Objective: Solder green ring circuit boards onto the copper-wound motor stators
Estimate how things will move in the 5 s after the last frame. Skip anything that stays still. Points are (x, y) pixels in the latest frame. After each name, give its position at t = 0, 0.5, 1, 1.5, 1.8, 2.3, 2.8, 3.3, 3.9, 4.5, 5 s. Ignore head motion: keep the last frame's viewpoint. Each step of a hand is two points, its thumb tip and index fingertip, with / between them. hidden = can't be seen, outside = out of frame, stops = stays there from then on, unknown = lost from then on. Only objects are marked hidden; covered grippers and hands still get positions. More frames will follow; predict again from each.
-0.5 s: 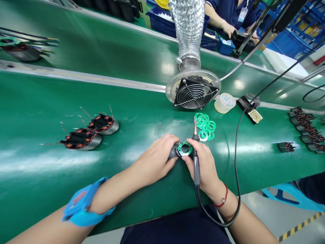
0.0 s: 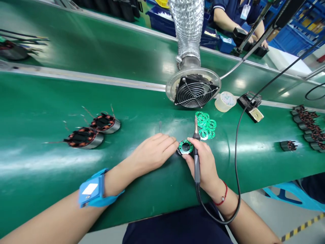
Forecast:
soldering iron: (197, 157) (198, 158) (198, 158) (200, 157) (199, 157) (218, 162) (212, 156) (207, 141) (215, 163) (226, 161) (226, 162)
copper-wound stator with green ring board: (185, 148) (185, 147) (185, 148) (188, 146) (189, 145) (170, 129) (146, 100) stops
copper-wound stator: (106, 123) (106, 123) (106, 123) (106, 123) (106, 123) (106, 123) (114, 122) (177, 142) (174, 148) (181, 147) (179, 146)
left hand: (175, 148)/(176, 146) (175, 146)/(180, 143) (178, 147)/(178, 146) (179, 149)/(182, 141) (179, 156)/(186, 144) (172, 134)/(172, 120) (125, 123)/(114, 126) (156, 139)/(154, 140) (173, 154)/(178, 142) (182, 155)/(183, 141) (180, 153)/(180, 140)
right hand: (185, 154)/(187, 140) (187, 154)/(190, 140) (187, 154)/(190, 140) (189, 151)/(193, 139) (189, 152)/(192, 138) (206, 152)/(211, 139) (203, 149)/(205, 138) (204, 142)/(201, 130) (204, 152)/(202, 139) (212, 157)/(210, 153) (210, 156)/(208, 153)

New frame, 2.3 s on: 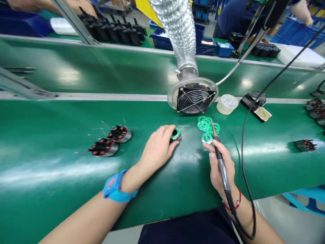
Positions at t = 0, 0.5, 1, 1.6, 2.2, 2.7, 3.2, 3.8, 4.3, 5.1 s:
soldering iron: (221, 165) (216, 159) (211, 144) (218, 165) (230, 164) (229, 164) (229, 164) (224, 162) (217, 160) (199, 162)
copper-wound stator with green ring board: (175, 135) (152, 110) stops
copper-wound stator: (119, 134) (126, 131) (181, 146) (178, 152) (184, 152) (183, 151) (182, 151) (184, 152) (181, 158) (182, 158)
left hand: (177, 139)/(176, 126) (135, 132)/(127, 135) (161, 145)/(160, 146) (178, 158)/(182, 146) (186, 158)/(187, 145) (185, 157)/(184, 144) (185, 156)/(184, 144) (185, 157)/(185, 144) (185, 162)/(183, 145) (178, 164)/(189, 150)
right hand: (209, 155)/(212, 142) (206, 152)/(207, 142) (209, 145)/(204, 134) (207, 155)/(204, 143) (215, 160)/(213, 156) (214, 159)/(211, 156) (213, 159)/(211, 156) (211, 156)/(211, 146) (201, 153)/(205, 139) (186, 165)/(190, 146)

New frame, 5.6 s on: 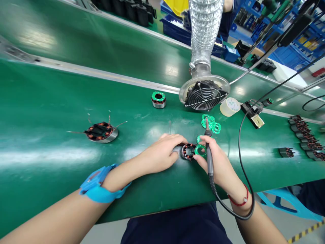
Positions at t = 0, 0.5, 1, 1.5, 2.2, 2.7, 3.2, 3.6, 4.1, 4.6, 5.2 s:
soldering iron: (209, 153) (198, 150) (203, 157) (204, 156) (206, 154) (202, 149) (199, 153) (201, 162) (223, 163) (223, 161) (205, 148)
copper-wound stator: (187, 152) (190, 148) (190, 150) (187, 150) (188, 149) (188, 146) (188, 146) (187, 146) (187, 146) (187, 145) (192, 144)
green ring circuit board: (200, 151) (192, 144) (191, 147) (189, 150) (190, 147) (190, 144) (189, 144) (187, 144) (188, 144) (188, 144) (193, 142)
left hand: (175, 152)/(189, 146) (184, 149)/(185, 145) (194, 153)/(194, 143) (187, 154)/(194, 146) (190, 155)/(191, 138) (176, 149)/(173, 154) (185, 144)/(181, 146) (184, 142)/(179, 147) (180, 143)/(175, 148) (179, 142)/(175, 148) (179, 141)/(178, 140)
right hand: (196, 157)/(200, 138) (185, 148)/(191, 135) (197, 155)/(196, 140) (196, 153)/(199, 139) (198, 153)/(201, 138) (190, 154)/(193, 135) (185, 153)/(192, 136) (193, 152)/(191, 142) (208, 162)/(203, 153) (207, 158)/(205, 149) (191, 149)/(197, 133)

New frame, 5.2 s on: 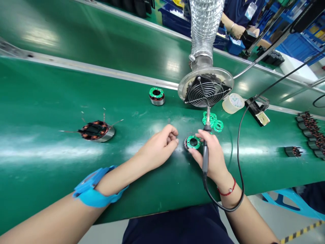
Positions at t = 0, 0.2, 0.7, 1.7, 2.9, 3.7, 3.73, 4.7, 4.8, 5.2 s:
soldering iron: (206, 148) (210, 149) (202, 154) (227, 168) (205, 156) (203, 159) (201, 156) (225, 169) (224, 168) (217, 160)
copper-wound stator: (192, 144) (193, 144) (190, 148) (188, 149) (187, 150) (186, 150) (186, 150) (184, 148) stops
green ring circuit board: (193, 142) (196, 142) (190, 147) (188, 148) (188, 149) (187, 148) (187, 148) (185, 146) stops
left hand: (179, 140)/(177, 139) (185, 151)/(182, 148) (181, 141)/(180, 145) (183, 140)/(179, 145) (181, 146)/(180, 150) (181, 138)/(180, 144) (181, 138)/(180, 144) (178, 138)/(176, 144) stops
right hand: (191, 149)/(197, 132) (195, 149)/(203, 131) (188, 154)/(192, 137) (212, 165)/(207, 155) (191, 155)/(195, 139) (185, 157)/(196, 139) (183, 157)/(195, 138) (206, 165)/(203, 155) (206, 163)/(203, 154) (205, 154)/(208, 139)

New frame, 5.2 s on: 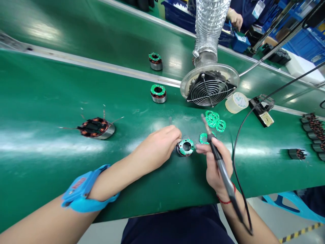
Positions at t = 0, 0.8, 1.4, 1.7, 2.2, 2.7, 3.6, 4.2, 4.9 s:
soldering iron: (219, 161) (205, 157) (209, 151) (207, 151) (208, 153) (219, 158) (225, 162) (213, 141) (202, 150)
copper-wound stator with green ring board: (158, 94) (158, 94) (158, 94) (158, 94) (158, 94) (162, 88) (142, 37) stops
copper-wound stator: (185, 148) (190, 145) (194, 144) (195, 143) (199, 142) (176, 100) (160, 48) stops
copper-wound stator: (97, 128) (97, 128) (97, 128) (97, 128) (97, 128) (97, 128) (98, 128) (171, 145) (175, 141)
green ring circuit board: (186, 146) (190, 144) (198, 142) (198, 142) (201, 141) (176, 97) (159, 40) stops
green ring circuit board: hidden hidden hidden hidden hidden (210, 140) (210, 140) (204, 138) (194, 144)
left hand: (179, 138)/(177, 143) (189, 151)/(192, 137) (187, 153)/(190, 140) (188, 153)/(195, 137) (191, 145)/(189, 135) (171, 109)/(168, 92) (93, 125)/(92, 125) (157, 147)/(170, 140) (174, 150)/(179, 135)
right hand: (206, 155)/(210, 140) (196, 150)/(200, 138) (194, 149)/(204, 134) (194, 148)/(202, 134) (197, 150)/(203, 134) (208, 151)/(214, 135) (214, 152)/(217, 138) (209, 146)/(210, 131) (201, 148)/(192, 139)

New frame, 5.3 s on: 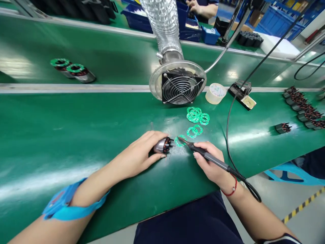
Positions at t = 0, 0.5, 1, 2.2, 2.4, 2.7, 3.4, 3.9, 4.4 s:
soldering iron: (208, 157) (212, 153) (211, 154) (186, 150) (186, 155) (199, 149) (189, 149) (196, 150) (197, 149)
copper-wound stator: (162, 146) (163, 142) (164, 142) (169, 151) (169, 150) (175, 153) (172, 146) (174, 149) (175, 146)
green ring circuit board: (180, 141) (180, 141) (180, 141) hidden hidden (188, 150) (180, 144) (178, 148) (178, 144)
left hand: (165, 152)/(169, 138) (163, 148)/(170, 134) (163, 148)/(170, 135) (162, 155)/(174, 141) (166, 154)/(171, 142) (168, 157)/(176, 148) (173, 151)/(177, 140) (176, 153)/(183, 144) (180, 150)/(180, 131)
right hand: (196, 153)/(195, 147) (197, 151)/(197, 148) (198, 152)/(198, 147) (170, 159)/(174, 134) (174, 161)/(176, 140) (184, 158)/(187, 135) (176, 150)/(180, 134) (186, 151)/(187, 135) (186, 150)/(188, 133)

